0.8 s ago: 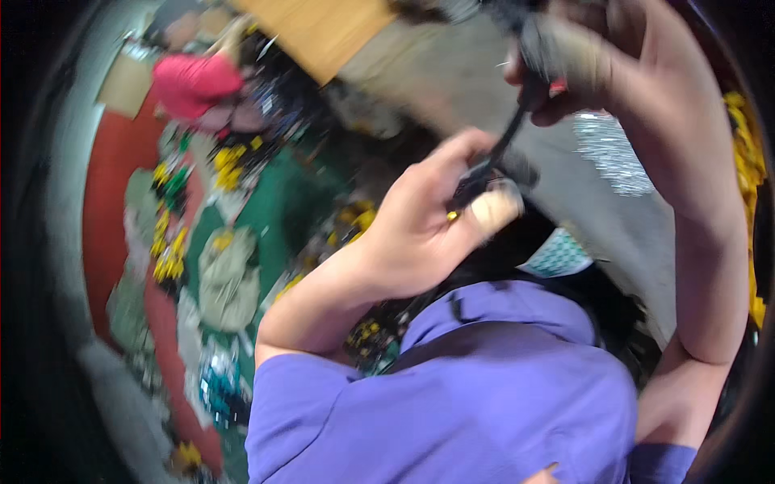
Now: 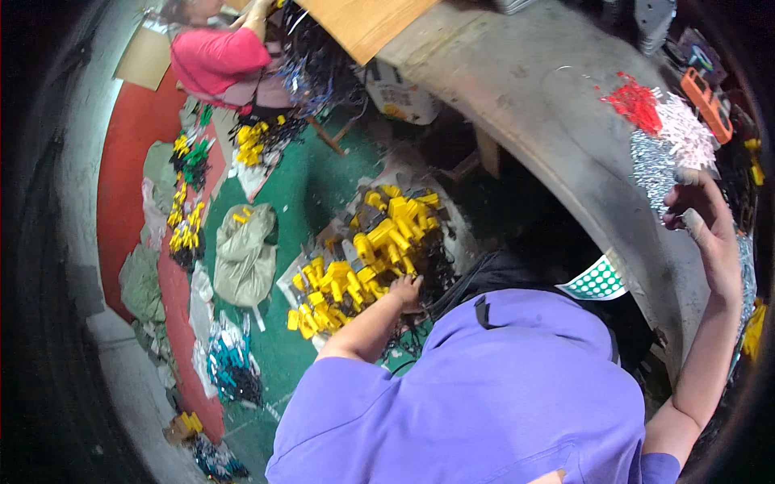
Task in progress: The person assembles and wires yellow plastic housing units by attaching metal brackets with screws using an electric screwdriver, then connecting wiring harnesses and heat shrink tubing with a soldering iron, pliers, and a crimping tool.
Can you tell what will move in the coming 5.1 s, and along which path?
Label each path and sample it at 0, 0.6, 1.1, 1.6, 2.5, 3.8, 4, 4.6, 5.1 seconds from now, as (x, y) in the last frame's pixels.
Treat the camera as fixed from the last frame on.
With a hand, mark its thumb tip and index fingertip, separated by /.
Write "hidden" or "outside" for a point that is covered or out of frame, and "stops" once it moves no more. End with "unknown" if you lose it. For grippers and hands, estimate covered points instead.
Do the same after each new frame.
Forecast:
perforated metal bracket with red wires: hidden outside outside (644, 185) (660, 283) (666, 251) stops
black plastic gasket ring: hidden (720, 197) (720, 197) (737, 226) (672, 296) (695, 299) (695, 299) hidden hidden
yellow plastic housing: hidden hidden hidden hidden hidden (671, 314) (676, 316) (683, 313) (715, 288)
left hand: (415, 308)/(421, 278) outside outside (629, 215)/(650, 163) (653, 313)/(693, 278) (664, 320)/(672, 285) (670, 321)/(677, 288) (680, 310)/(681, 278) (700, 285)/(693, 294)
right hand: (686, 215)/(678, 176) (674, 279)/(678, 244) (721, 236)/(724, 221) (731, 255)/(733, 252) unknown

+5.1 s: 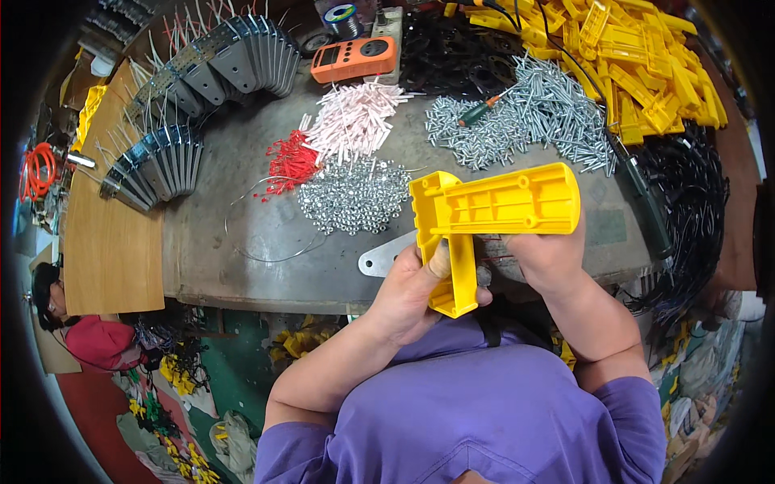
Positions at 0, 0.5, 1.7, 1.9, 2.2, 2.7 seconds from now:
perforated metal bracket with red wires: (387, 255) (387, 255) (410, 260) (442, 264) (447, 279) (446, 280)
yellow plastic housing: (472, 215) (465, 200) (502, 233) (498, 231) (500, 248) (497, 246)
dark green electric screwdriver: (643, 203) (643, 203) (643, 203) (643, 203) (641, 192) (619, 207)
left hand: (442, 243)/(466, 239) (430, 231)/(465, 230) (475, 283)/(482, 215) (471, 281)/(481, 219) (468, 293)/(469, 229) (473, 296)/(470, 235)
right hand: (500, 227)/(502, 181) (573, 173)/(552, 146) (541, 255)/(526, 224) (537, 248)/(535, 203) (645, 220)/(661, 196) (654, 194)/(633, 178)

